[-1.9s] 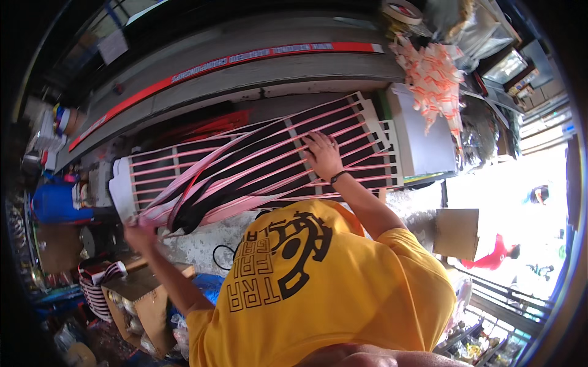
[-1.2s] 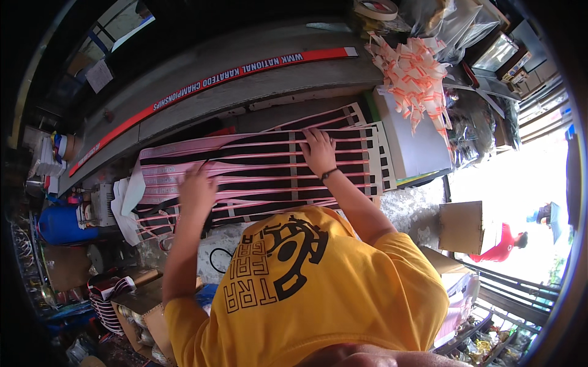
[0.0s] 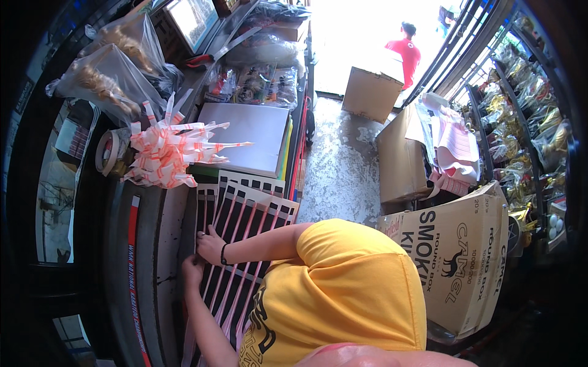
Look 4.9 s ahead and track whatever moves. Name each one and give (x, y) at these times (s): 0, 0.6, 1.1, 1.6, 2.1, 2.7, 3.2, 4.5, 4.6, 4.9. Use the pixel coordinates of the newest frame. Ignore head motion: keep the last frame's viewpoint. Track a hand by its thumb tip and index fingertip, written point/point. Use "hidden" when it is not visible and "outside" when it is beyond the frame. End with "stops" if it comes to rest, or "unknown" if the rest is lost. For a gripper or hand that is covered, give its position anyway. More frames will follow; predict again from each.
pink transfer sheet with black lanyard straps: (225, 289) (226, 290) (227, 290) (227, 292) (227, 292) (229, 293) (231, 289) (229, 301) stops
left hand: (203, 257)/(201, 258) (207, 258)/(204, 260) (205, 259)/(205, 263) (209, 257)/(208, 259) (207, 258)/(208, 264) (207, 259)/(205, 260) (212, 266)/(208, 263) (222, 266)/(220, 272) (222, 266)/(220, 271) (218, 263)/(215, 267)
right hand: (206, 254)/(206, 251) (210, 256)/(209, 252) (212, 259)/(211, 258) (213, 256)/(212, 250) (210, 261)/(213, 257) (212, 264)/(211, 260) (218, 261)/(215, 257) (219, 254)/(219, 253) stops

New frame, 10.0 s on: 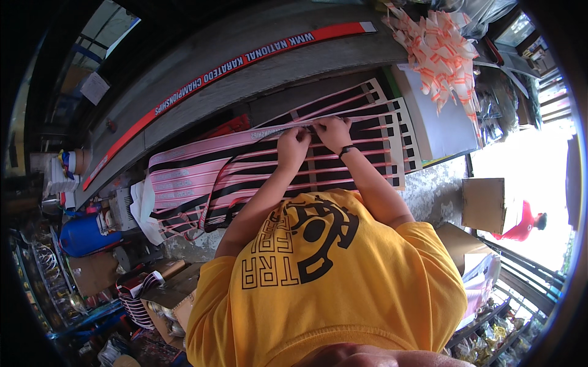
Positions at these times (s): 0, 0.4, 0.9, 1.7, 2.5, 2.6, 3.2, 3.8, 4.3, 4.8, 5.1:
strip of masking tape with orange marks: (311, 166) (311, 165) (311, 165) (308, 149) (305, 151) (306, 156) (305, 159) (304, 174) (305, 180) (299, 189) (305, 194)
left hand: (308, 134)/(304, 133) (307, 128)/(303, 130) (306, 134)/(303, 133) (303, 142)/(300, 142) (299, 157)/(296, 158) (298, 163)/(294, 165) (298, 166)/(296, 170) (292, 188)/(291, 190) (295, 196)/(293, 199) (287, 205)/(286, 208) (293, 213)/(290, 215)
right hand: (316, 126)/(315, 125) (314, 128)/(315, 127) (312, 125)/(315, 126) (320, 130)/(316, 124) (321, 132)/(320, 131) (322, 131)/(321, 130) (322, 148)/(324, 145) (324, 140)/(324, 135) (325, 154)/(325, 154) (331, 159)/(327, 156) (328, 167)/(329, 164)

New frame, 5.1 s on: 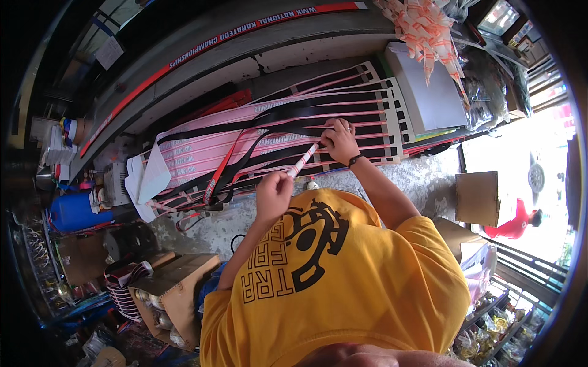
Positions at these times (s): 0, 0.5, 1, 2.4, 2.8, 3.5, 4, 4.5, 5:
pink transfer sheet with black lanyard straps: (265, 145) (264, 143) (265, 145) (281, 140) (281, 140) (281, 140) (289, 138) (282, 135) (277, 140)
strip of masking tape with orange marks: (303, 160) (301, 169) (302, 180) (376, 92) (416, 9) hidden hidden hidden hidden
left hand: (291, 178)/(287, 181) (287, 187)/(284, 191) (284, 204)/(280, 206) (381, 41)/(378, 26) (425, 14)/(418, 0) (390, 24)/(398, 17) (390, 26)/(377, 11) (370, 90)/(377, 81) (368, 93)/(373, 83)
right hand: (325, 141)/(326, 139) (326, 139)/(326, 135) (327, 152)/(327, 146) (351, 164)/(355, 161) (400, 180)/(404, 179) (410, 136)/(412, 132) (374, 102)/(380, 92) (378, 101)/(380, 89) (379, 99)/(382, 87)

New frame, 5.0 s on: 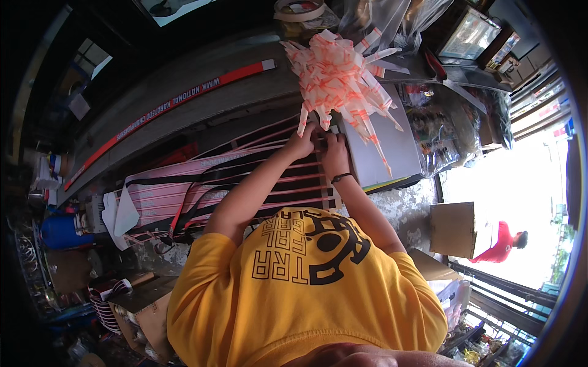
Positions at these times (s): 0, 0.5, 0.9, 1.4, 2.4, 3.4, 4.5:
left hand: (314, 140)/(319, 130) (315, 140)/(320, 125) (319, 140)/(322, 124) (313, 142)/(314, 133) (310, 151)/(308, 142) (313, 155)/(314, 150) (312, 150)/(314, 151)
right hand: (324, 148)/(327, 135) (319, 146)/(329, 140) (314, 146)/(324, 143) (314, 147)/(318, 144) (324, 145)/(323, 143) (323, 146)/(322, 145) (319, 149)/(318, 147)

